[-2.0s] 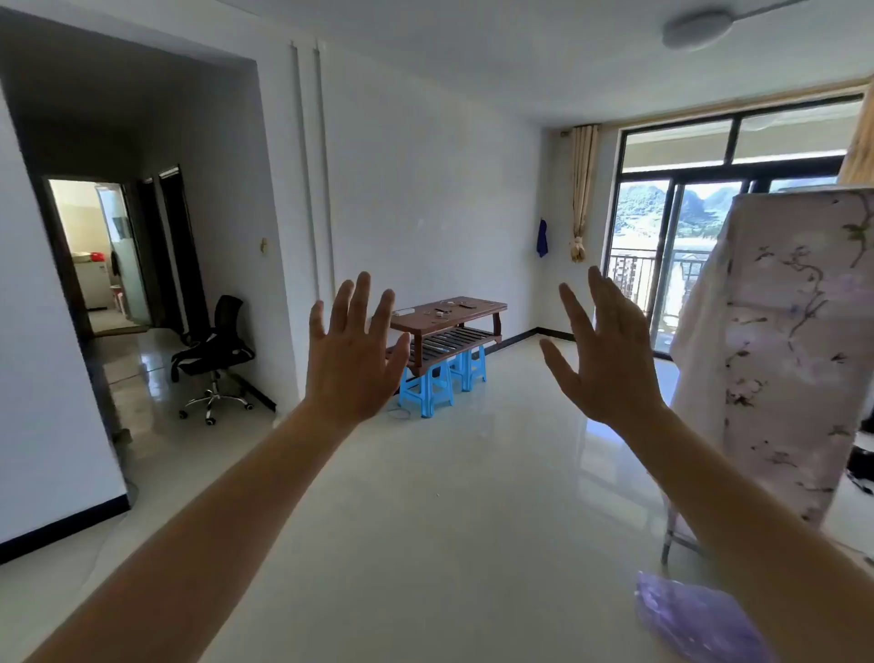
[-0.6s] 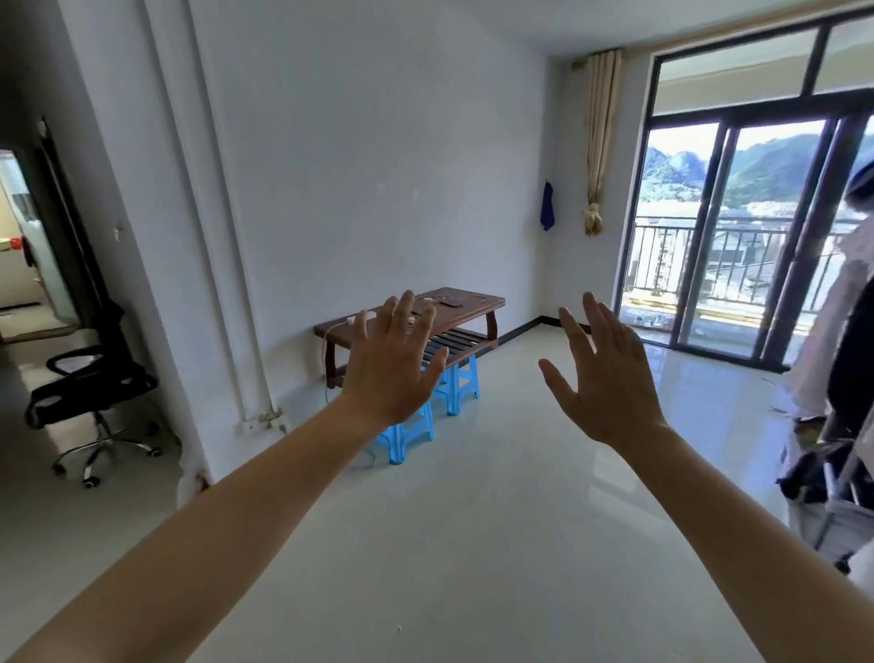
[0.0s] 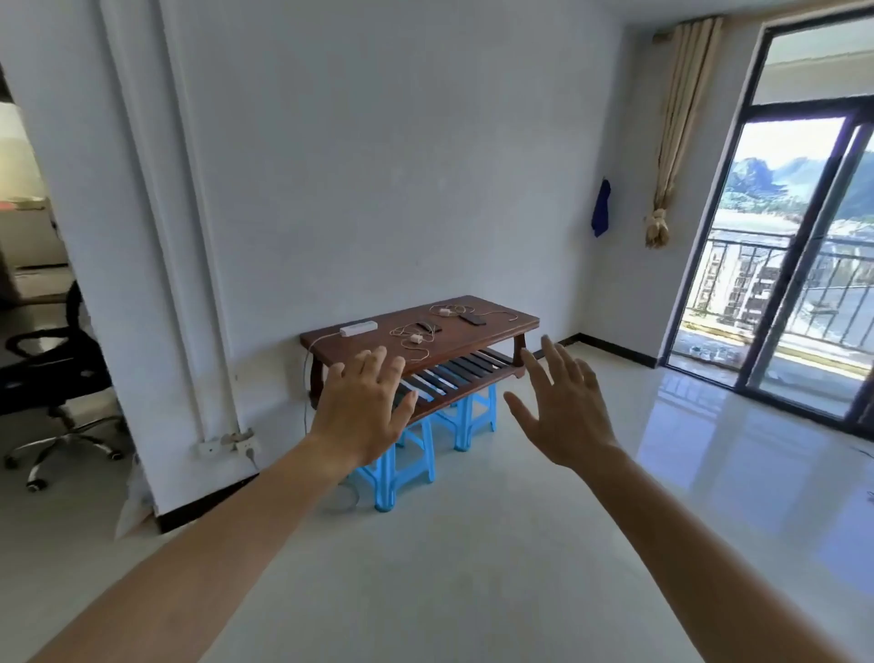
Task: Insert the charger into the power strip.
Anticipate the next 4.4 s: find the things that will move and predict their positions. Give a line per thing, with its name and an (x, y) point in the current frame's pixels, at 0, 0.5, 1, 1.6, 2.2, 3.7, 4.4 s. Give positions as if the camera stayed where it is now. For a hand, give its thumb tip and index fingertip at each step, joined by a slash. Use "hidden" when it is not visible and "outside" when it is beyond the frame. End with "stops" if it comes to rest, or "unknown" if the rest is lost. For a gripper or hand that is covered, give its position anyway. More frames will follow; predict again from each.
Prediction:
white charger plug: (417, 339) (417, 339) (417, 339) (417, 339) (415, 338) (357, 318) (353, 320)
left hand: (412, 392)/(394, 364) (480, 309)/(470, 298) (449, 286)/(437, 281) (408, 295)/(398, 295) (400, 337)/(390, 340) (360, 340)/(351, 331) (356, 338)/(349, 329)
right hand: (509, 395)/(527, 351) (525, 321)/(535, 305) (473, 286)/(476, 279) (427, 302)/(424, 297) (415, 337)/(415, 334) (354, 313)/(353, 319) (349, 317)/(353, 321)

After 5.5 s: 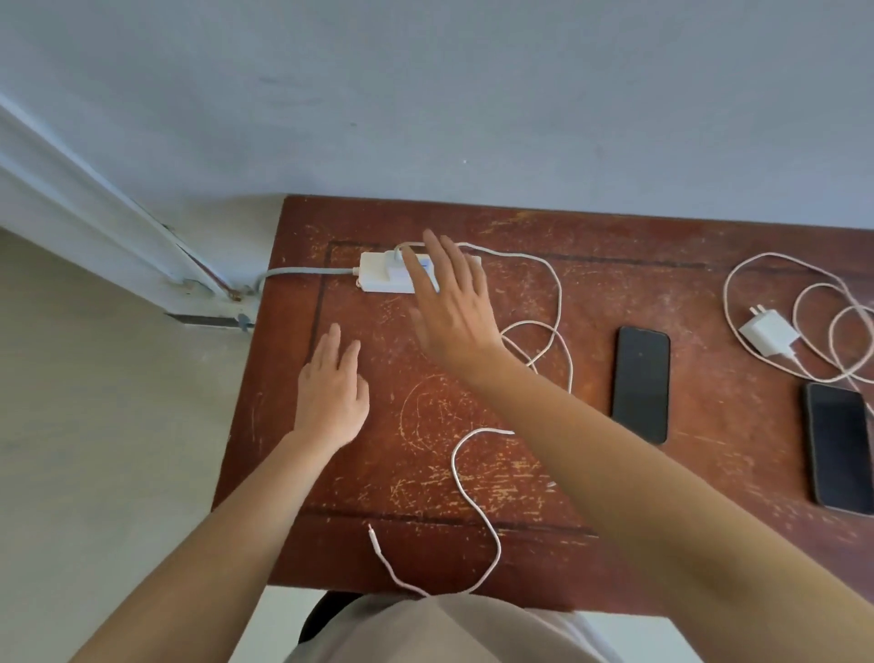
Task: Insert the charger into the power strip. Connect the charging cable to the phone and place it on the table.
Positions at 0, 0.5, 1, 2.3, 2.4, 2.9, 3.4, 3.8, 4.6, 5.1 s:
white charging cable: (535, 358) (535, 358) (535, 358) (470, 454) (471, 435) (504, 392) (513, 412) (510, 412) (504, 402) (509, 403)
black smartphone: (640, 383) (640, 383) (648, 374) (516, 367) (518, 362) (590, 311) (594, 320) (595, 316) (612, 302) (622, 305)
left hand: (361, 378)/(353, 344) (390, 448)/(376, 410) (448, 452)/(430, 420) (391, 431)/(379, 416) (399, 403)/(384, 395) (469, 372)/(469, 354) (556, 400)/(562, 410) (560, 394)/(562, 407) (552, 375)/(554, 403) (563, 374)/(563, 389)
right hand: (422, 306)/(414, 252) (518, 426)/(536, 401) (603, 398)/(683, 388) (533, 335)/(508, 347) (559, 323)/(492, 342) (645, 291)/(562, 271) (635, 296)/(584, 274) (642, 290)/(572, 273) (678, 281)/(589, 259) (689, 285)/(604, 263)

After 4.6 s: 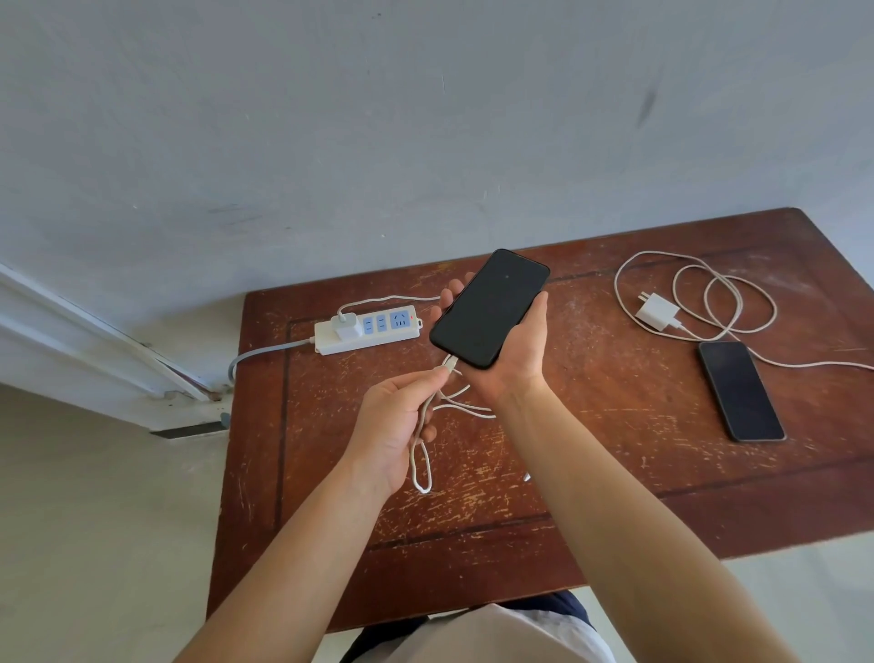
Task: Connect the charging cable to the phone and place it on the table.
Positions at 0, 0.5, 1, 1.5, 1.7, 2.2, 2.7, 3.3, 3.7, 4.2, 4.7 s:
white charging cable: (437, 406) (442, 407) (441, 404) (439, 400) (438, 399) (441, 398) (441, 405) (446, 415) (446, 414) (450, 413) (455, 428)
black smartphone: (490, 308) (497, 308) (494, 318) (493, 315) (492, 307) (482, 297) (479, 304) (479, 317) (477, 322) (482, 325) (489, 337)
left hand: (451, 367)/(457, 387) (457, 363)/(464, 377) (460, 362)/(467, 374) (461, 351)/(466, 365) (460, 351)/(462, 366) (451, 359)/(458, 376) (458, 372)/(462, 394) (460, 387)/(465, 408) (457, 390)/(463, 407) (433, 366)/(452, 378) (424, 405)/(430, 406)
right hand: (531, 282)/(465, 281) (539, 283)/(475, 281) (530, 299)/(479, 282) (532, 295)/(475, 283) (534, 283)/(468, 280) (525, 271)/(454, 273) (521, 278)/(451, 277) (519, 285)/(448, 290) (523, 294)/(460, 296) (530, 301)/(471, 301) (533, 314)/(484, 314)

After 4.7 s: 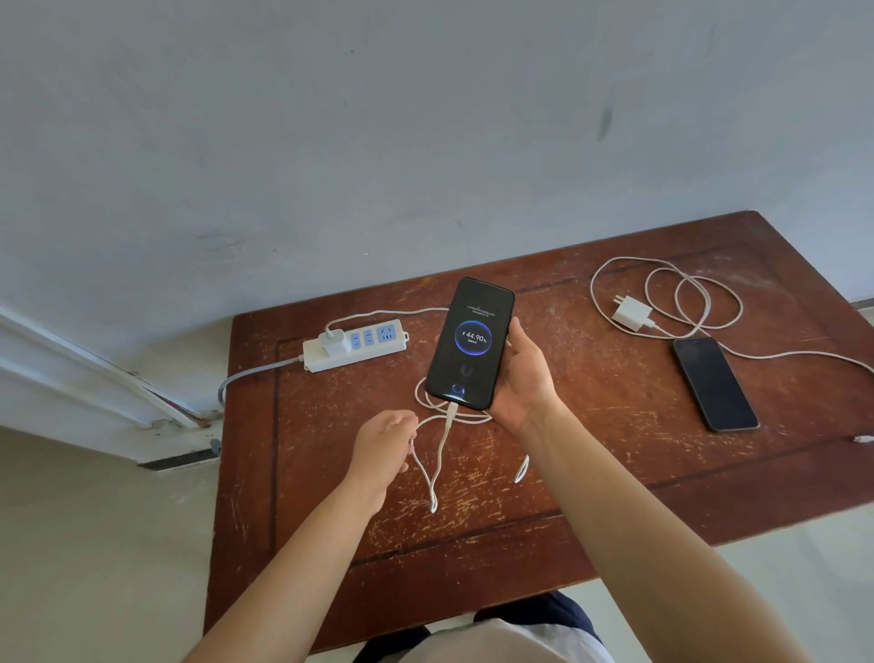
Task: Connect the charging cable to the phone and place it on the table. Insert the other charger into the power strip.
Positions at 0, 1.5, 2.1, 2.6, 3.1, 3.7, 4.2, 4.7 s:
white charging cable: (444, 435) (457, 395) stops
black smartphone: (471, 343) (364, 436) stops
white charger plug: (631, 313) (631, 313) (631, 313) (631, 313) (631, 313) (633, 289) (503, 272) (400, 335)
white charging cable: (688, 303) (688, 303) (688, 303) (688, 303) (688, 303) (688, 303) (694, 303) (669, 305)
left hand: (413, 413)/(418, 414) (333, 462)/(340, 448) (358, 381)/(348, 356) (581, 386)/(561, 354) (601, 393)/(583, 367) (592, 387)/(578, 369) (430, 391)/(417, 377) (364, 393)/(344, 365)
right hand: (511, 319)/(465, 322) (385, 415)/(375, 430) (478, 350)/(500, 310) (690, 408)/(733, 375) (674, 344)/(690, 315) (633, 299)/(643, 274) (510, 293)/(510, 255) (406, 346)/(398, 315)

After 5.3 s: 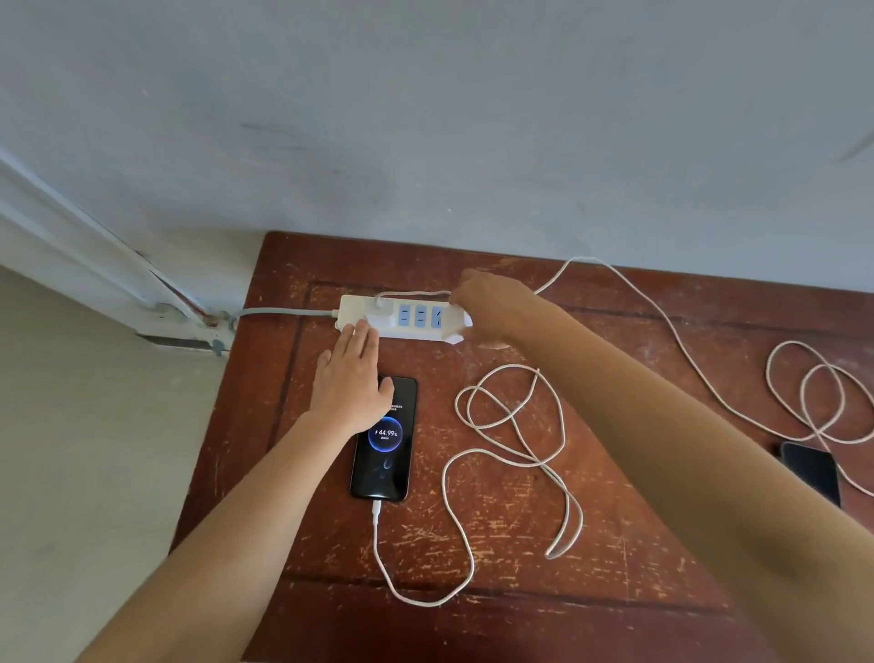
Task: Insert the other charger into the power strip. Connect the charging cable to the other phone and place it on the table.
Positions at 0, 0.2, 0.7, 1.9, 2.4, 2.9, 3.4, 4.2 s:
white charging cable: (813, 407) (813, 402) (812, 402) (816, 408) (816, 408) (816, 408) (816, 408) (785, 404)
black smartphone: (813, 474) (813, 474) (813, 474) (813, 474) (813, 474) (783, 496) (849, 507) (758, 468)
left hand: (390, 374)/(370, 324) (386, 376)/(372, 326) (382, 376)/(374, 330) (406, 376)/(405, 335) (680, 452)/(683, 401) (701, 512)/(704, 473) outside/(807, 476) (804, 417)/(812, 444)
right hand: (467, 332)/(454, 303) (472, 328)/(455, 302) (465, 329)/(451, 303) (503, 383)/(526, 325) (804, 530)/(860, 511) (791, 547)/(840, 536) outside/(848, 542) outside

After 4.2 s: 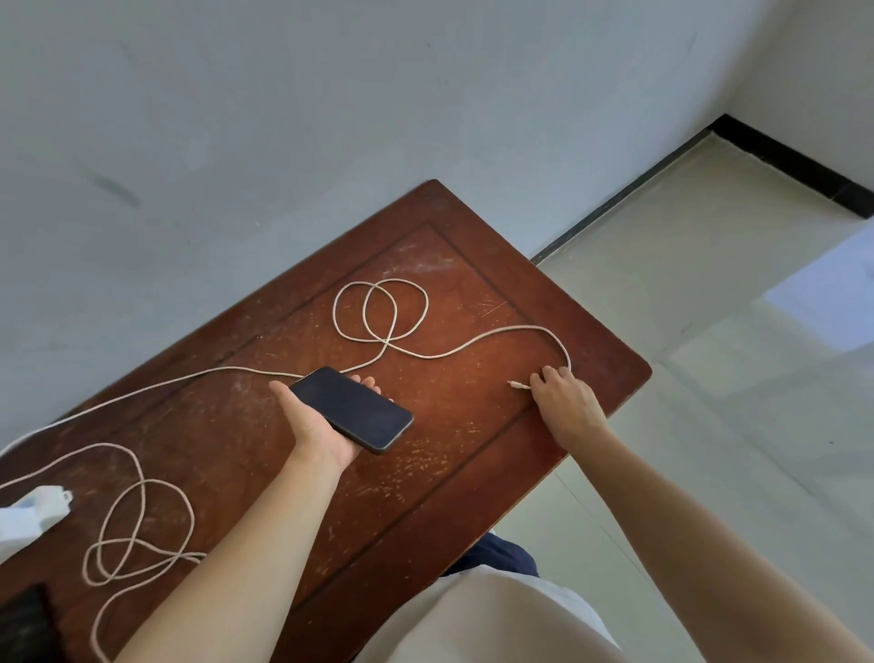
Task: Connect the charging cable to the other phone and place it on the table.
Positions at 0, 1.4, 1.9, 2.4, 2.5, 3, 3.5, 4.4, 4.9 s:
white charging cable: (385, 328) (323, 363) stops
black smartphone: (351, 409) (171, 421) (189, 412) (196, 420) (194, 423) (193, 429) (193, 428) (195, 434) (202, 435)
left hand: (278, 379)/(342, 373) (12, 415)/(170, 366) (39, 405)/(176, 358) (40, 405)/(186, 370) (34, 404)/(186, 375) (28, 412)/(186, 384) (32, 400)/(199, 380) (36, 396)/(213, 381) (43, 396)/(215, 386)
right hand: (549, 392)/(539, 383) (217, 515)/(207, 511) (221, 527)/(218, 525) (222, 541)/(217, 542) (221, 545)/(218, 543) (214, 555)/(220, 544) (207, 544)/(215, 543) (254, 500)/(232, 505) (255, 507)/(237, 511)

